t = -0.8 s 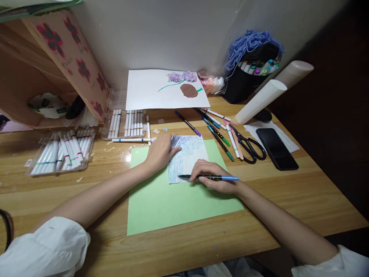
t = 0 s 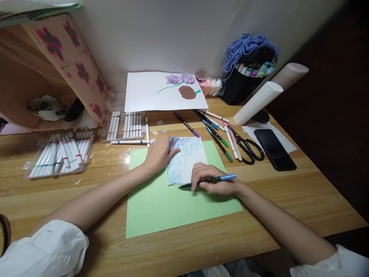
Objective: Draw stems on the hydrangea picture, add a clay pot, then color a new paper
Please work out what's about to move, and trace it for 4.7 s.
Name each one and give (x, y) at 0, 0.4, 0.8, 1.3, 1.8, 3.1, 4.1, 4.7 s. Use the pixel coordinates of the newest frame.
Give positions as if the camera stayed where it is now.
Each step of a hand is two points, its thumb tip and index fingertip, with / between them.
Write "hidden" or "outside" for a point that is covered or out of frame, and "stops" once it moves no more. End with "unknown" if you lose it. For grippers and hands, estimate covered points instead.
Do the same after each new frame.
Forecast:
black brush pen with blue end: (209, 182) (214, 165) (210, 168) (209, 166) (211, 167) (207, 161) (199, 195) (210, 145)
thin white marker with blue band: (130, 142) (130, 142) (130, 142) (130, 142) (130, 142) (130, 142) (130, 142) (139, 145)
left hand: (178, 149)/(171, 146) (176, 145)/(169, 147) (180, 151)/(171, 148) (180, 151)/(171, 148) (180, 151)/(172, 147) (182, 163)/(187, 147) (178, 132)/(194, 159) (139, 145)/(139, 146)
right hand: (198, 183)/(194, 187) (199, 162)/(196, 159) (197, 167)/(192, 164) (197, 164)/(192, 161) (198, 164)/(194, 162) (200, 160)/(190, 157) (192, 185)/(182, 184) (216, 145)/(203, 141)

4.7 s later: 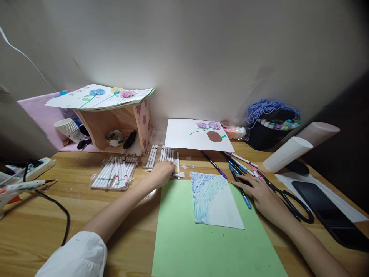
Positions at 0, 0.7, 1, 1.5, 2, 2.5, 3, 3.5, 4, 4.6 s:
black brush pen with blue end: (241, 189) (242, 178) stops
thin white marker with blue band: (172, 175) (254, 198) (257, 225) (241, 224) (241, 220) (250, 210) (257, 207) (261, 205) (240, 219) (236, 232)
left hand: (173, 175)/(173, 176) (236, 194)/(232, 195) (226, 226)/(212, 237) (205, 214)/(207, 211) (205, 222)/(202, 219) (205, 221)/(203, 219) (205, 221)/(204, 219) (204, 216)/(209, 213) (205, 208)/(209, 205) (208, 221)/(200, 216)
right hand: (247, 190)/(233, 183) (234, 200)/(233, 204) (251, 210)/(252, 220) (227, 217)/(222, 213) (230, 213)/(224, 209) (238, 204)/(232, 201) (243, 202)/(237, 198) (246, 199)/(242, 196) (233, 216)/(221, 212) (226, 226)/(214, 226)

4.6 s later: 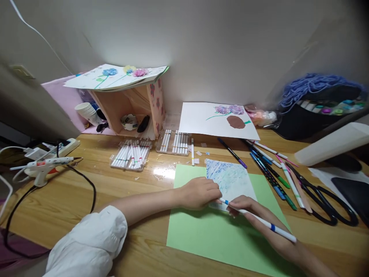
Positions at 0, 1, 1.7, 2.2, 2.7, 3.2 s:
thin white marker with blue band: (257, 220) (257, 196) (310, 206) (290, 195) (286, 193) (290, 200)
left hand: (224, 206)/(215, 201) (227, 204)/(222, 208) (236, 215)/(229, 221) (229, 214)/(235, 211) (230, 214)/(239, 208) (231, 216)/(230, 215)
right hand: (245, 214)/(231, 211) (236, 193)/(231, 185) (285, 191)/(282, 188) (268, 185)/(262, 183) (267, 187)/(260, 182) (269, 192)/(262, 187)

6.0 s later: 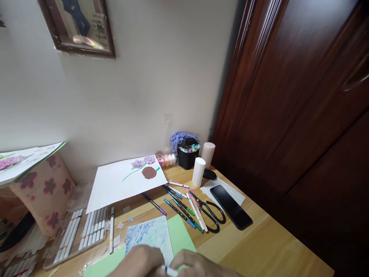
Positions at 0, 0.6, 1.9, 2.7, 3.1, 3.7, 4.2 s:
thin white marker with blue band: (171, 272) (178, 218) stops
thick white marker with blue end: hidden hidden hidden (199, 167) (184, 252) (198, 258) (173, 270)
left hand: (168, 270)/(159, 273) (186, 146)/(187, 142) unknown
right hand: outside (199, 163)/(192, 164) (189, 144)/(188, 144) (217, 157)/(210, 153) (165, 250)/(161, 243) (180, 255)/(178, 248) (153, 274)/(160, 270)

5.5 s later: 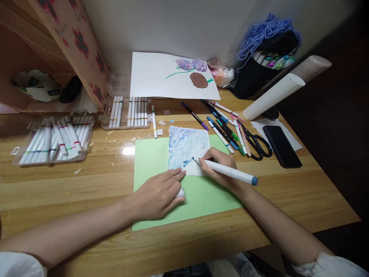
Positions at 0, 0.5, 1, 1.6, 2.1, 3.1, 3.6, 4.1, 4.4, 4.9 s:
thick white marker with blue end: (227, 171) (238, 162) (240, 157) (239, 169) (243, 157) (233, 176) (220, 181) (222, 187) (238, 182) (244, 177)
thick white marker cap: (180, 193) (180, 193) (180, 193) (180, 193) (181, 193) (182, 197) (181, 197) (180, 198) (181, 198) (192, 201)
left hand: (184, 199)/(179, 192) (184, 199)/(178, 193) (183, 198)/(178, 194) (184, 199)/(179, 193) (184, 196)/(179, 193) (186, 204)/(179, 197) (184, 203)/(179, 195) (183, 203)/(180, 195) (184, 203)/(179, 197) (197, 206)/(188, 199)
right hand: (199, 161)/(206, 165) (211, 153)/(218, 157) (214, 148)/(219, 152) (212, 158)/(217, 160) (217, 149)/(222, 152) (205, 164)/(209, 168) (195, 173)/(199, 175) (196, 176)/(200, 180) (208, 170)/(213, 174) (215, 167)/(218, 171)

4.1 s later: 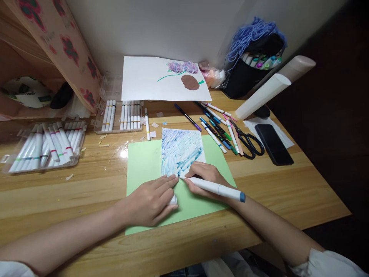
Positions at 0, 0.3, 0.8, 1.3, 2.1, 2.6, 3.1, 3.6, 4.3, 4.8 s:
thick white marker with blue end: (213, 188) (228, 181) (234, 177) (237, 177) (239, 169) (236, 165) (241, 168) (228, 180) (233, 178) (240, 173)
small white paper with blue coloring: (183, 152) (183, 152) (183, 152) (183, 152) (183, 152) (183, 152) (183, 152) (183, 152) (180, 153) (171, 143)
thick white marker cap: (173, 200) (173, 200) (184, 202) (194, 199) (194, 200) (194, 198) (188, 188) (187, 190) hidden hidden
left hand: (176, 205)/(173, 197) (176, 205)/(172, 200) (189, 207)/(181, 200) (198, 206)/(189, 196) (197, 206)/(189, 195) (197, 204)/(189, 195) (192, 193)/(186, 187) (191, 195)/(182, 188) (166, 133)/(170, 130) (165, 119)/(164, 122)
right hand: (188, 178)/(192, 181) (200, 171)/(205, 175) (206, 168)/(210, 171) (207, 166)/(210, 170) (210, 161)/(214, 165) (210, 157)/(212, 160) (209, 159)/(212, 162) (200, 170)/(202, 174) (208, 163)/(203, 160) (217, 156)/(209, 156)

